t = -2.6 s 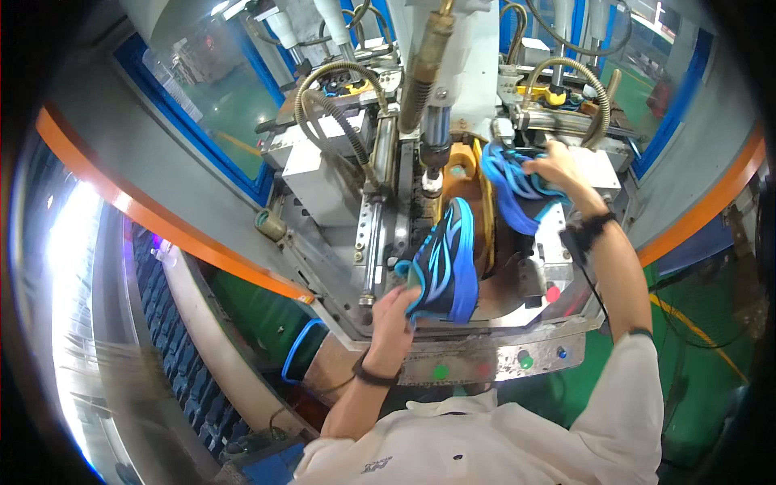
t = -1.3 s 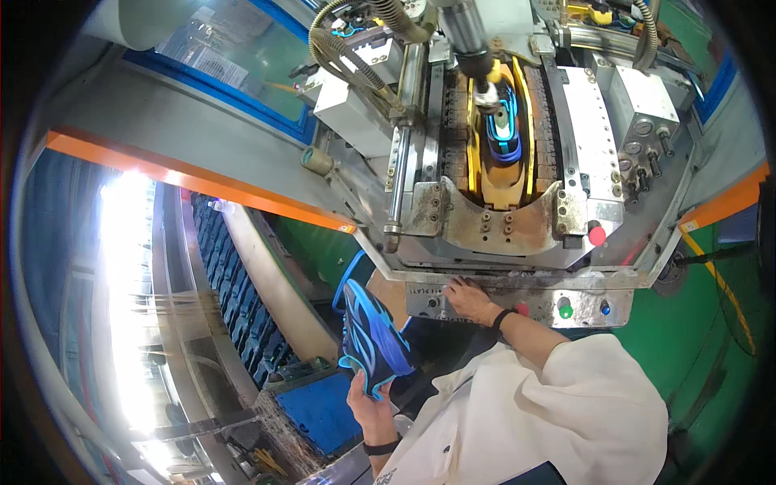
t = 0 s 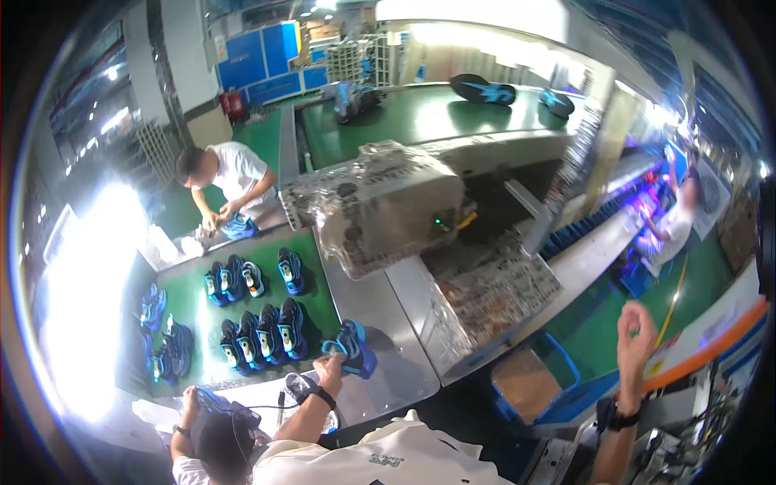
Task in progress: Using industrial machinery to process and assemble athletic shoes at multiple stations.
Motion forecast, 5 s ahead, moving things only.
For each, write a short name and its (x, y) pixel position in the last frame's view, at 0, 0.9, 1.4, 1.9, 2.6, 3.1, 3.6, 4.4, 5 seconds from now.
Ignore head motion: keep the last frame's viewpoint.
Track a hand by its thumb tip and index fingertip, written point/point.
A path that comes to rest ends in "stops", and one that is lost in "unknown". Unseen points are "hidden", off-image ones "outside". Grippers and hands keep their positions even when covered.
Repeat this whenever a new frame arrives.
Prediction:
black and blue athletic shoe: (352, 349) (308, 320) (302, 326) stops
black and blue athletic shoe: (358, 101) (340, 121) (474, 69) (610, 411) hidden hidden outside outside outside
black and blue athletic shoe: hidden hidden hidden outside outside outside (642, 473) (609, 437) (565, 465)
left hand: (342, 355)/(332, 358) (323, 341)/(311, 344) (387, 339)/(388, 333) (586, 395)/(602, 398) outside outside (610, 463)/(622, 452) (588, 419)/(587, 415) (520, 450)/(521, 449)
right hand: (622, 319)/(626, 308) (354, 125)/(339, 110) (482, 43)/(507, 28) (673, 361)/(661, 362) unknown

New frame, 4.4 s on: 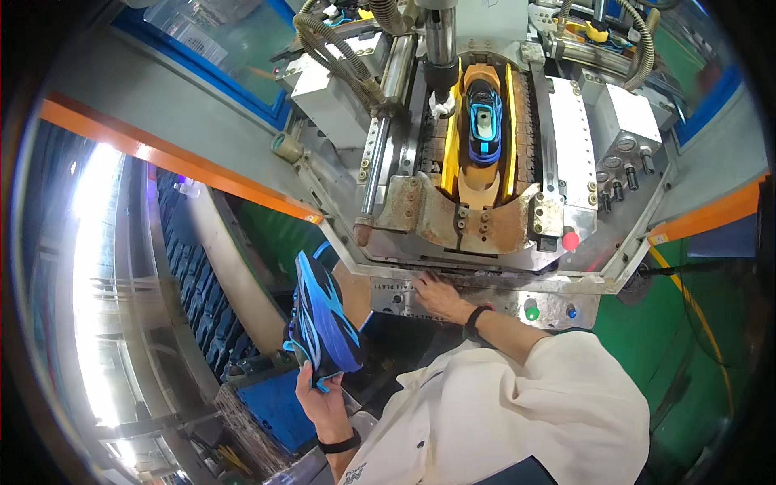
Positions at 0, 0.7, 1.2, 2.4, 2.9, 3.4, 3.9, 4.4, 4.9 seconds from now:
black and blue athletic shoe: (321, 321) (357, 390) (359, 461) outside outside stops
black and blue athletic shoe: (154, 455) (154, 455) (154, 455) (180, 463) outside (199, 449) (465, 264) (644, 254) (559, 106)
black and blue athletic shoe: hidden hidden hidden hidden hidden (490, 133) (490, 133) (479, 112) (463, 170)
left hand: (305, 363)/(306, 354) (360, 410)/(362, 402) (376, 461)/(371, 462) outside (306, 484)/(303, 472) (222, 472)/(211, 447) (424, 299)/(433, 263) (489, 131)/(472, 126) (438, 196)/(440, 192)
right hand: (418, 296)/(417, 285) (432, 281)/(429, 272) (231, 341)/(220, 339) outside/(175, 484) outside (202, 478)/(154, 460) (494, 311)/(510, 256) (648, 287)/(672, 266) (564, 89)/(583, 83)

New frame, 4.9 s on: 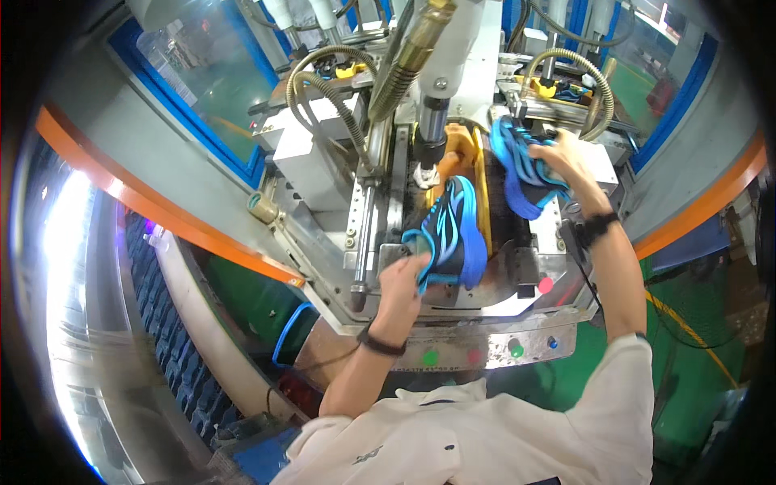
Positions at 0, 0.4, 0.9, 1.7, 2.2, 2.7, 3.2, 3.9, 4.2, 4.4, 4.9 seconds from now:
black and blue athletic shoe: (526, 167) (456, 197) (461, 193) (461, 193) hidden hidden hidden hidden hidden hidden hidden
black and blue athletic shoe: (449, 236) (327, 351) (339, 398) outside outside outside outside stops
black and blue athletic shoe: hidden hidden hidden hidden hidden hidden hidden outside (330, 411) (458, 323) (604, 282)
black and blue athletic shoe: hidden hidden hidden hidden hidden hidden hidden hidden (483, 223) (483, 223) (452, 180)
left hand: (426, 261)/(426, 256) (315, 402)/(316, 393) (319, 436)/(323, 428) (373, 483)/(373, 475) outside outside outside outside (336, 441)/(313, 409) (439, 363)/(410, 325) (456, 192)/(439, 186)
right hand: (532, 154)/(547, 145) (451, 176)/(465, 164) (404, 347)/(400, 338) (367, 371)/(356, 366) unknown

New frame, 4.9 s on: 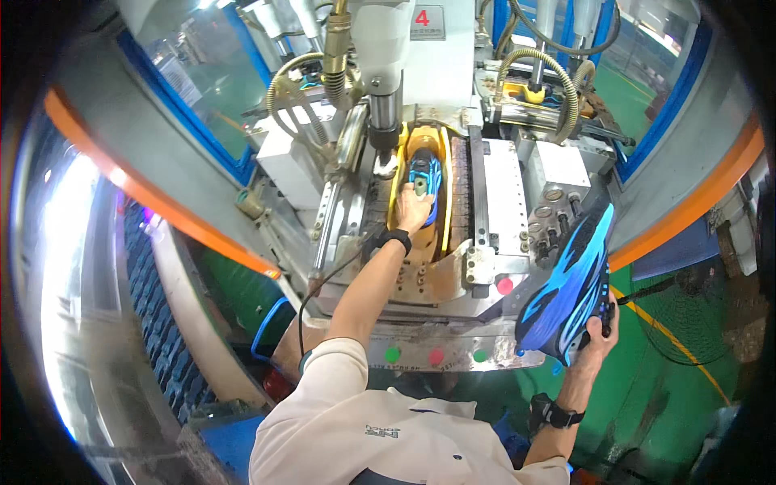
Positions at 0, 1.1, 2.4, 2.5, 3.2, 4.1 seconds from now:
black and blue athletic shoe: (570, 289) (426, 188) (417, 189) (417, 189) hidden hidden
black and blue athletic shoe: (423, 182) (260, 348) (316, 467) (319, 474) outside hidden
left hand: (427, 194)/(412, 188) (250, 387)/(252, 383) (336, 478)/(330, 474) (340, 481)/(334, 477) outside outside
right hand: (594, 313)/(605, 289) (417, 185)/(431, 161) (374, 339)/(371, 329) (375, 337)/(372, 328) unknown

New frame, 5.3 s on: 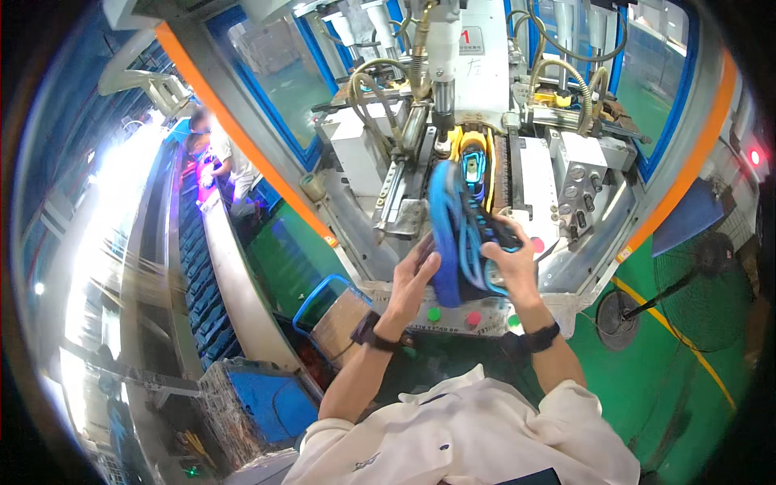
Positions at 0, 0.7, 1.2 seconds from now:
black and blue athletic shoe: (473, 164) (463, 169) (390, 195)
black and blue athletic shoe: (467, 236) (589, 207) (478, 174)
left hand: (434, 254)/(427, 234) (466, 177)/(455, 173) (374, 251)/(375, 239)
right hand: (481, 247)/(494, 220) (601, 205)/(617, 189) (475, 155)/(491, 144)

